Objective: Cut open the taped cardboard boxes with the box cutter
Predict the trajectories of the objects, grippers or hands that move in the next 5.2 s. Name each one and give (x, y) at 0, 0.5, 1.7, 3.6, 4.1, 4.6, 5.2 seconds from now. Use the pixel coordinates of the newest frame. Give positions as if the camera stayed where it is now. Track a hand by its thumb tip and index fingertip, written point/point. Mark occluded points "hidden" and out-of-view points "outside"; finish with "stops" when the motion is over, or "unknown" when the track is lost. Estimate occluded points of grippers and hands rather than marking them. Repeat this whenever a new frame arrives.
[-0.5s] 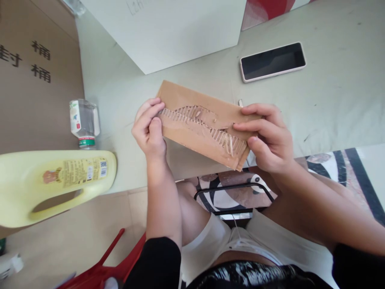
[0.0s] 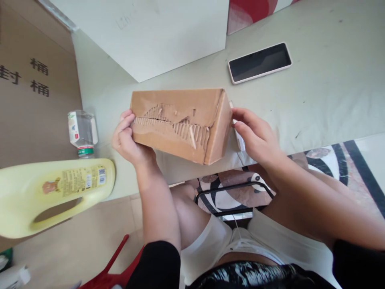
small brown cardboard box with torn flaps: (180, 124) (156, 84) (200, 86) (185, 98) stops
white box cutter: (239, 136) (239, 136) (239, 136) (263, 158) (245, 164) (252, 163) (244, 158)
left hand: (124, 129)/(132, 119) (150, 117)/(162, 120) (188, 141)/(193, 146) (166, 137)/(172, 114) stops
right hand: (232, 123)/(226, 115) (222, 158)/(203, 132) (227, 146)/(217, 121) (238, 159)/(235, 151) (227, 156)/(219, 160) (227, 155)/(223, 156) (222, 151)/(217, 149)

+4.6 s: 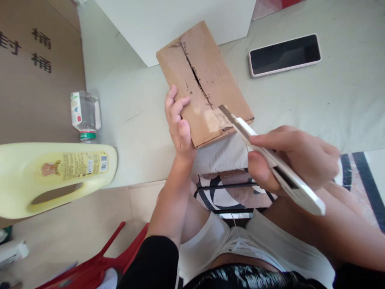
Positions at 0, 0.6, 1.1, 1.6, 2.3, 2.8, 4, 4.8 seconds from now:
small brown cardboard box with torn flaps: (203, 84) (204, 84) (205, 84) (211, 86) (217, 88) stops
white box cutter: (276, 163) (265, 157) (269, 157) (278, 158) (301, 165) (305, 164) (325, 162) (331, 158)
left hand: (179, 128)/(189, 102) (180, 128)/(189, 103) (181, 127)/(190, 105) (187, 129)/(196, 107) (194, 134)/(200, 107) (192, 129)/(202, 105) (192, 131)/(198, 106) (191, 130)/(197, 108)
right hand: (249, 151)/(246, 151) (243, 146)/(236, 144) (245, 145)/(239, 144) (252, 143)/(246, 144) (265, 150)/(262, 148) (266, 146)/(262, 150) (275, 151)/(272, 155) (274, 147)/(272, 153)

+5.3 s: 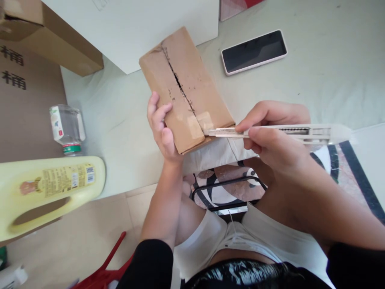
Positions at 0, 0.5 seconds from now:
white box cutter: (280, 133) (292, 125)
left hand: (164, 138)/(169, 110) (177, 141)/(152, 108)
right hand: (243, 131)/(235, 138) (293, 108)/(272, 117)

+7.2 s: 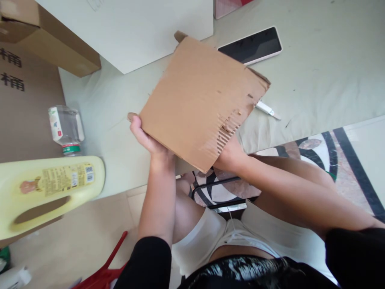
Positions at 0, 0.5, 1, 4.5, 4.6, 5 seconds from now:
small brown cardboard box with torn flaps: (199, 100) (172, 113) (190, 120) outside outside hidden
left hand: (132, 116)/(151, 124) (108, 129)/(133, 125) (118, 131)/(143, 116) (122, 107)/(143, 109) (121, 110)/(136, 111) (111, 131)/(109, 134)
right hand: (198, 149)/(196, 147) (206, 154)/(214, 153) (243, 90)/(251, 83) unknown

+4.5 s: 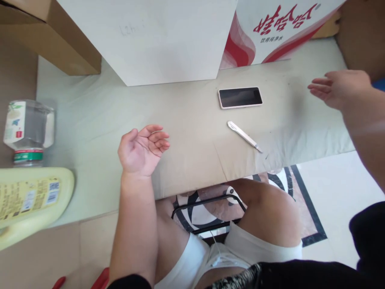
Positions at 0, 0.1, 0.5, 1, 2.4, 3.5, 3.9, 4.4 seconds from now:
small brown cardboard box with tape patches: (54, 39) (54, 39) (54, 39) (40, 42) (205, 156) (199, 157) (197, 163) (197, 162)
left hand: (133, 123)/(154, 128) (133, 127)/(148, 130) (120, 147)/(111, 148) (99, 147)/(99, 151) unknown

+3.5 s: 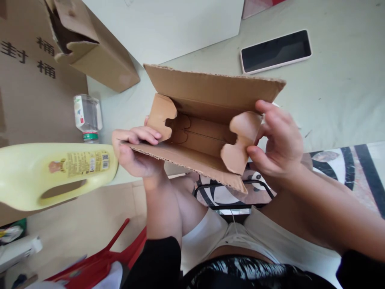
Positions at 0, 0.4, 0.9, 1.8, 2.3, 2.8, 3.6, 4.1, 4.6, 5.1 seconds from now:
small brown cardboard box with tape patches: (202, 128) (198, 137) (201, 138) (208, 136) (207, 136) (207, 135) (192, 121) (213, 72) (220, 95) (214, 102)
left hand: (112, 142)/(133, 146) (122, 137)/(138, 135) (148, 126)/(143, 111) (155, 126)/(152, 113) (157, 126)/(154, 114) (156, 124)/(156, 114) (129, 127)/(138, 113) (166, 118)/(179, 113) (190, 124)/(186, 124) (187, 141)/(196, 117)
right hand: (245, 152)/(254, 117) (246, 146)/(235, 132) (250, 149)/(244, 134) (250, 157)/(243, 131) (252, 158)/(239, 134) (252, 158)/(238, 135) (246, 127)/(230, 124) (244, 160)/(237, 120) (252, 145)/(241, 117) (245, 152)/(233, 121)

